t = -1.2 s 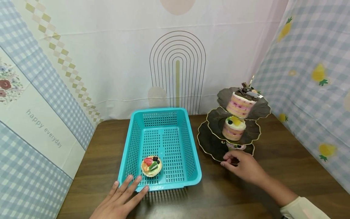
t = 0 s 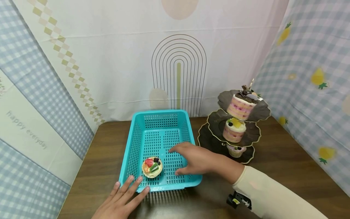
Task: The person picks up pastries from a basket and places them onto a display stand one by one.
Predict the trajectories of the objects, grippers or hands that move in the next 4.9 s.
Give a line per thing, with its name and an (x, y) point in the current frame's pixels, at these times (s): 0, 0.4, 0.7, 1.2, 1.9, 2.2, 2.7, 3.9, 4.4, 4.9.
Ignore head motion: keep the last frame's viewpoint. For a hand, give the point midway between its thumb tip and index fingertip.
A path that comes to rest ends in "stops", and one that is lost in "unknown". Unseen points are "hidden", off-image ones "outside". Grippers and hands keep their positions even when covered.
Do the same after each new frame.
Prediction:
fruit-topped cream cupcake: (152, 167) (152, 167) (152, 167) (152, 167) (152, 167) (150, 167) (151, 163) (179, 149) (193, 148) (204, 150)
right hand: (173, 162) (166, 164) (163, 164) (160, 165) (155, 168) (154, 168) (154, 163) (182, 149) (196, 149) (206, 151)

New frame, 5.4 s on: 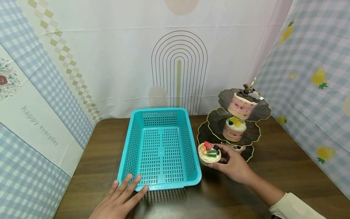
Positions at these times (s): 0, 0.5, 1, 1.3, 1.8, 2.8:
fruit-topped cream cupcake: (209, 153) (213, 150) (214, 146) (214, 145) stops
right hand: (212, 154) (215, 152) (216, 149) (216, 148) (217, 147) (220, 153)

